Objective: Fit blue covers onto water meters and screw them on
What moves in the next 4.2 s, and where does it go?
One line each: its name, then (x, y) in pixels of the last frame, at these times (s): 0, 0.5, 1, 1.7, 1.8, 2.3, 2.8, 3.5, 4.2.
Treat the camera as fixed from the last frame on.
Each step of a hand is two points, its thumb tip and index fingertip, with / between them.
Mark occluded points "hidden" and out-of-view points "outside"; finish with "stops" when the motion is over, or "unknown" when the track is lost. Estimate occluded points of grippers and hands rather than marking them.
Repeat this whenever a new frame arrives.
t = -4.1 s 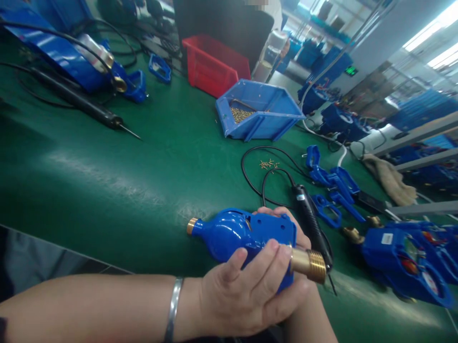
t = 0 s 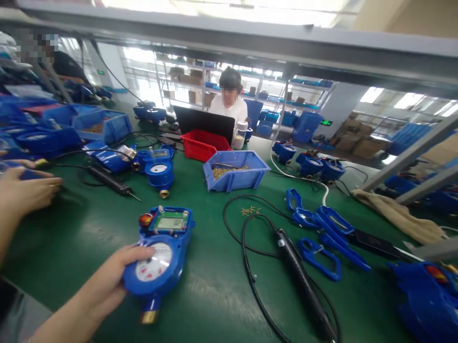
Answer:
blue water meter: hidden hidden (216, 285) (214, 277) (214, 275) (213, 287) stops
blue plastic cover with window: (319, 258) (319, 258) (319, 258) (314, 254) (313, 253) (313, 254) (337, 282) (259, 293) (266, 310)

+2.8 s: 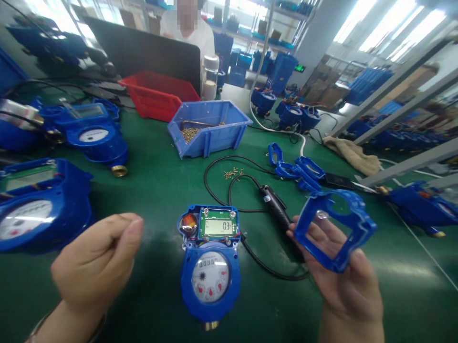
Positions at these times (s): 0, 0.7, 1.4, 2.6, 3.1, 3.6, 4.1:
blue plastic cover with window: (333, 229) (260, 255) (265, 265) (260, 261) (265, 256) (265, 251) (244, 211)
right hand: (350, 240)/(315, 213) (289, 251)/(246, 255) (302, 266)/(256, 272) (293, 262)/(245, 266) (295, 256)/(247, 258) (293, 253)/(242, 249) (242, 241)/(251, 196)

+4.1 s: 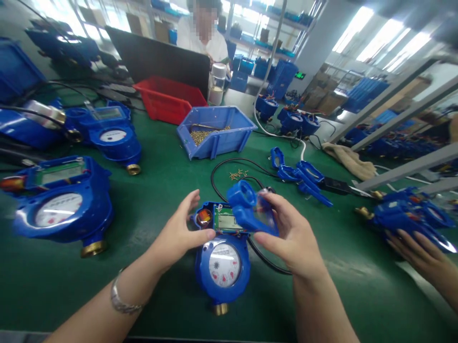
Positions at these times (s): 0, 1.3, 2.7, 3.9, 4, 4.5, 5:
blue water meter: (223, 252) (220, 253) (223, 253) (216, 240) (213, 241) (217, 246) (210, 234)
blue plastic cover with window: (252, 210) (219, 220) (222, 220) (213, 277) (209, 283) hidden hidden
left hand: (216, 226)/(198, 190) (217, 232)/(210, 204) (219, 225)/(211, 207) (188, 227)/(192, 221) (195, 225)/(209, 240) (214, 246)/(221, 239) (208, 229)/(219, 233)
right hand: (256, 232)/(262, 195) (225, 240)/(221, 207) (233, 198)/(224, 207) (234, 266)/(238, 245) (229, 272)/(231, 255) (225, 263)/(212, 258) (201, 250)/(193, 236)

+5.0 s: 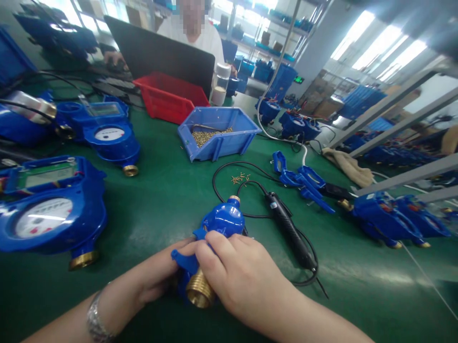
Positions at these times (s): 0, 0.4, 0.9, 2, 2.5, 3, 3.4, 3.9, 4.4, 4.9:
blue water meter: (213, 246) (208, 229) (206, 228) (206, 228) (206, 228) (205, 227) (205, 228) (207, 228) (207, 229) (202, 227)
left hand: (213, 240)/(222, 243) (200, 230)/(202, 231) (199, 231)/(204, 228) (199, 224)/(205, 227) (198, 224)/(203, 230) (197, 228)/(196, 231) (199, 225)/(204, 228) (198, 223)/(206, 227) (199, 225)/(204, 229) (198, 224)/(208, 229)
right hand: (206, 266)/(197, 250) (247, 173)/(244, 171) (238, 181)/(236, 182) (225, 211)/(232, 208) (233, 176)/(236, 176) (238, 249)/(237, 255) (239, 252)/(233, 258) (232, 180)/(235, 180) (238, 196)/(236, 198) (200, 262)/(195, 264)

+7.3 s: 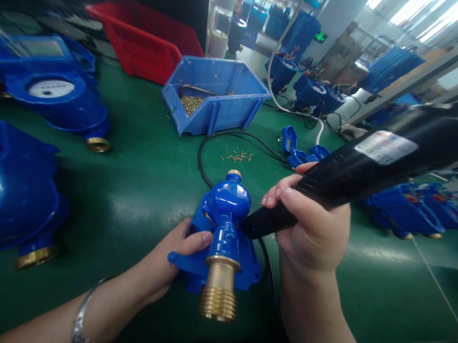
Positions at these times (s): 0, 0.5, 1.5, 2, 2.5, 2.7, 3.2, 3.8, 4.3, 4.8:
blue water meter: (223, 238) (223, 263) (233, 281) (208, 311) hidden hidden hidden hidden (156, 267) hidden
black electric screwdriver: (343, 173) (350, 179) (410, 299) (409, 304) hidden outside outside hidden hidden hidden
left hand: (218, 230)/(221, 221) (218, 232)/(219, 224) (221, 241)/(218, 221) unknown
right hand: (280, 189)/(297, 169) (284, 191)/(305, 163) (341, 282)/(368, 254) (338, 286)/(367, 243) unknown

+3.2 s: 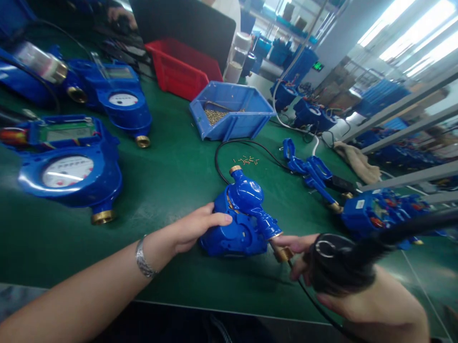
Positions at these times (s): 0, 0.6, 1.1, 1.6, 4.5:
blue water meter: (242, 218) (234, 207) (230, 192) (238, 202) (253, 222)
black electric screwdriver: (335, 265) (323, 205) (300, 194) (334, 195) (366, 228)
left hand: (234, 216)/(234, 207) (236, 218)/(233, 203) (235, 217)/(231, 205) (219, 176)/(215, 185) (230, 207)/(231, 211)
right hand: (319, 290)/(297, 244) (295, 201)/(325, 159) (267, 198)/(284, 175) (276, 201)/(294, 171) (415, 213)/(440, 177)

